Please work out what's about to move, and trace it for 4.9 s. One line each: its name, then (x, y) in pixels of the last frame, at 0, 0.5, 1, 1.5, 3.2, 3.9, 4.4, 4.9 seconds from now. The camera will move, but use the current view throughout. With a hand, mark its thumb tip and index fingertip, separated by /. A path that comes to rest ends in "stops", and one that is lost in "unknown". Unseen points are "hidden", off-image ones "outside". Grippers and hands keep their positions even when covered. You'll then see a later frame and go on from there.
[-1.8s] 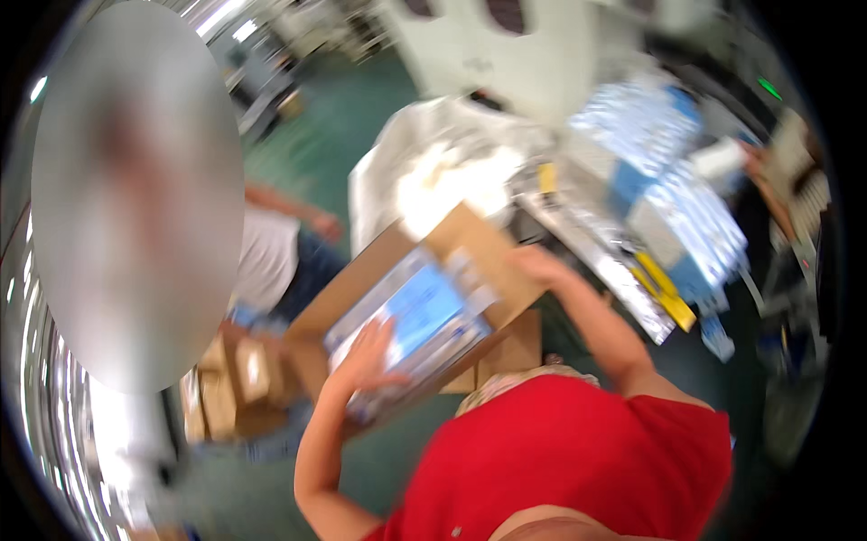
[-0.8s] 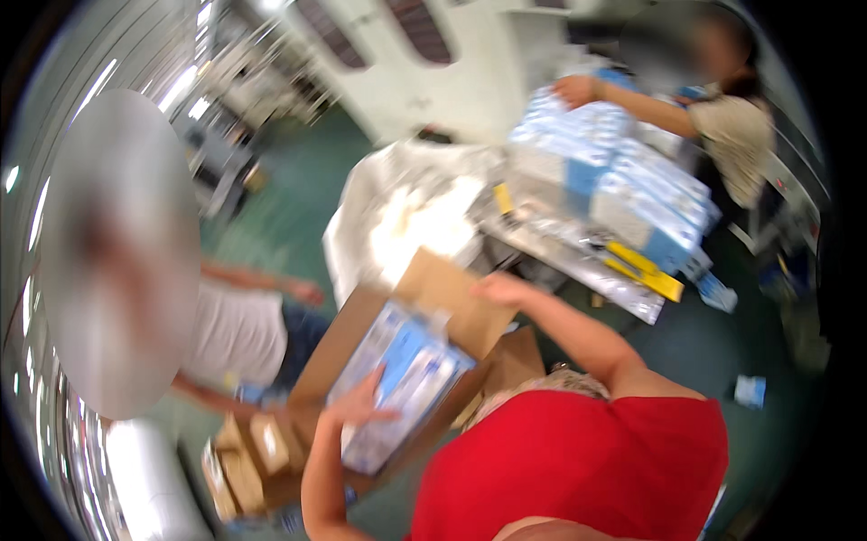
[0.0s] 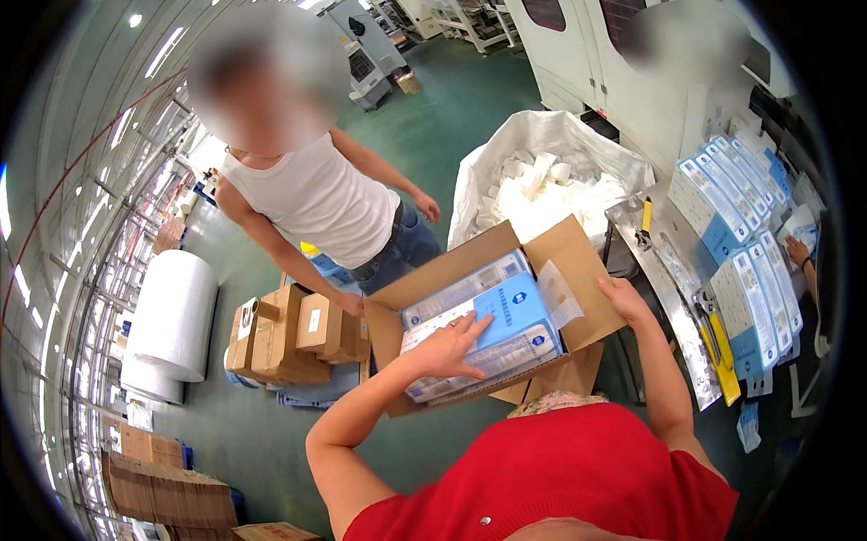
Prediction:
blue and white tissue pack: (481, 329) (478, 335) (455, 339) (455, 339) (476, 329) (474, 332) (471, 329) (453, 292)
left hand: (481, 373)/(486, 317) (482, 366)/(482, 309) (450, 49)/(409, 20) (489, 358)/(514, 304) (481, 359)/(478, 300) (475, 326)/(482, 281) (492, 368)/(520, 335) (463, 311)/(465, 252)

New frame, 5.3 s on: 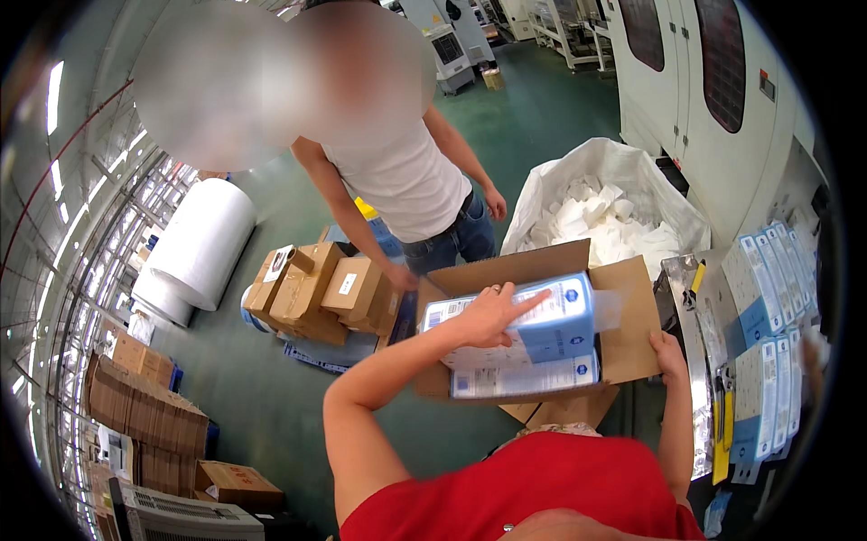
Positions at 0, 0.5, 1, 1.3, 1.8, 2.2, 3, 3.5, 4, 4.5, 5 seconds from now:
blue and white tissue pack: (509, 319) (525, 338) (535, 331) stops
slim blue utility knife: hidden hidden hidden (650, 310) (642, 307) (640, 304) hidden hidden (662, 336) (693, 472) (700, 497)
left hand: (507, 335)/(544, 285) (522, 353)/(553, 325) (548, 303)/(548, 278) (552, 321)/(559, 290) (544, 312)/(553, 290) (544, 308)/(552, 288) (553, 310)/(559, 290) (550, 312)/(557, 291) (533, 311)/(543, 297) (711, 341)/(728, 343) (704, 399)/(716, 390)
right hand: (651, 332)/(642, 333) (651, 334)/(642, 335) (657, 318)/(644, 325) (648, 321)/(641, 326) (635, 320)/(637, 323) (635, 322)/(642, 322) (651, 330)/(650, 334) (649, 330)/(646, 333) (661, 347)/(652, 362) (684, 483)/(682, 480) (694, 506)/(692, 504)

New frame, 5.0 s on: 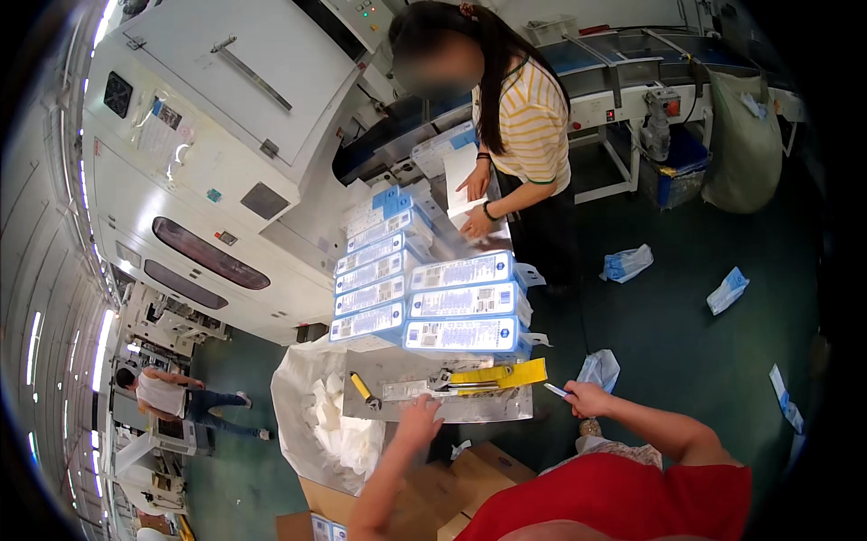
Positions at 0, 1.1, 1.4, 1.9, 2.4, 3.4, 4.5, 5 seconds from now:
slim blue utility knife: (558, 392) (535, 394) (538, 394) (540, 390) (527, 405) (517, 417) (521, 417) (516, 411)
left hand: (442, 421)/(438, 406) (418, 368)/(414, 365) (429, 365)/(423, 360) (431, 416)/(424, 413) (414, 451)/(407, 448) (406, 462)/(401, 459) stops
right hand: (566, 399)/(566, 397) (536, 403)/(545, 399) (542, 401)/(552, 398) (551, 391)/(559, 387) (538, 407)/(542, 403) (524, 422)/(529, 417) (530, 421)/(534, 417) (523, 414)/(526, 417)

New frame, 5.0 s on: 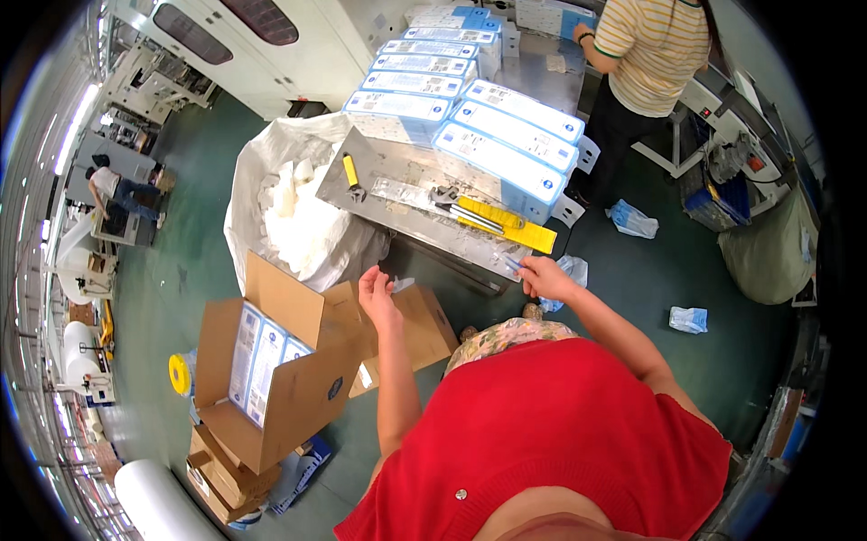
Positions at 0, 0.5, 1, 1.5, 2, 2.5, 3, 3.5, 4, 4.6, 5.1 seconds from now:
slim blue utility knife: (515, 265) (504, 243) (510, 245) (503, 241) (510, 234) (492, 227) (486, 246) (479, 234) (487, 240) (467, 239) (473, 237)
left hand: (381, 274)/(376, 268) (371, 285)/(366, 280) (374, 279)/(370, 274) (373, 288)/(370, 282) (392, 281)/(389, 277) (378, 298)/(374, 294) (370, 318)/(367, 314) (458, 264)/(463, 261) (492, 256)/(496, 258) (464, 241)/(462, 242) (471, 240)/(469, 240)
right hand: (521, 272)/(520, 277) (514, 253)/(512, 255) (521, 262)/(515, 248) (517, 248)/(511, 239) (520, 239)/(511, 230) (501, 234)/(494, 226) (489, 251)/(481, 236) (490, 256)/(483, 236) (496, 264)/(497, 238) (487, 269)/(485, 260) (484, 271)/(481, 267)

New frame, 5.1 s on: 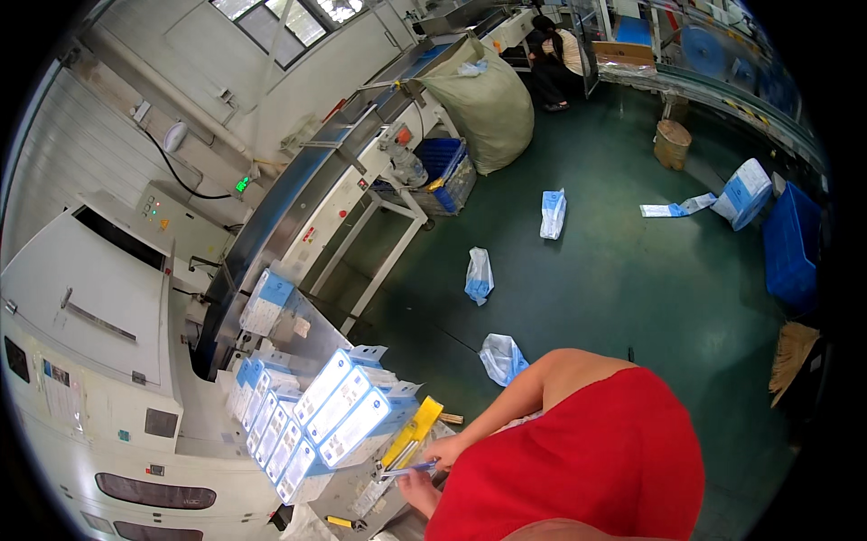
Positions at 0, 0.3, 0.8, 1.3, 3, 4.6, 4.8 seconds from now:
slim blue utility knife: (409, 469) (411, 471) (412, 480) (415, 483) (408, 473) (380, 465) (388, 454)
left hand: (412, 470)/(412, 471) (418, 471)/(420, 471) (425, 479)/(426, 479) (429, 482)/(428, 479) unknown
right hand: (441, 468)/(438, 468) (442, 469)/(442, 468) (441, 476)/(442, 475) (445, 479)/(446, 477) (439, 470)/(441, 471) (404, 463)/(410, 462) (409, 450)/(414, 449)

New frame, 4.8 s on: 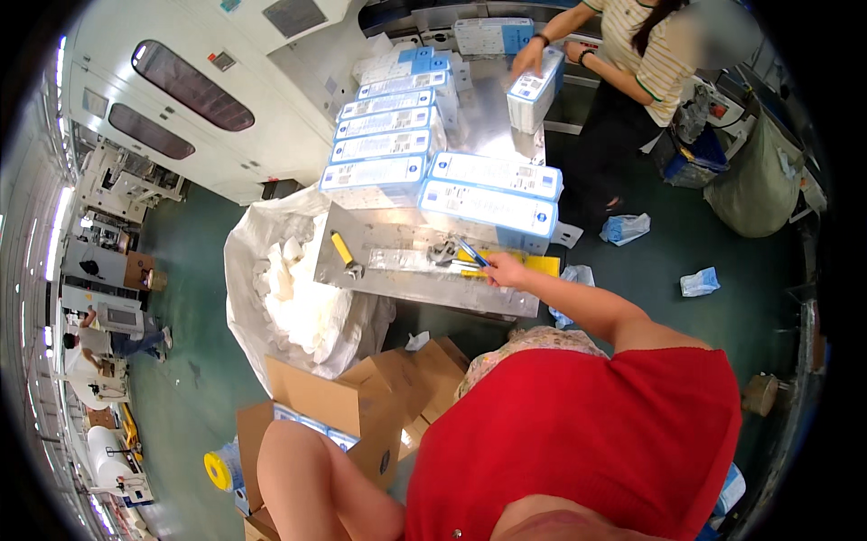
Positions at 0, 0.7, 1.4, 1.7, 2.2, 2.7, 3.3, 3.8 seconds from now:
right hand: (480, 269)/(484, 273) (484, 275)/(486, 278) (522, 265)/(521, 260) (529, 308)/(537, 301) (528, 309)/(535, 295) (527, 308)/(535, 293) (526, 309)/(534, 294) (527, 302)/(534, 292)

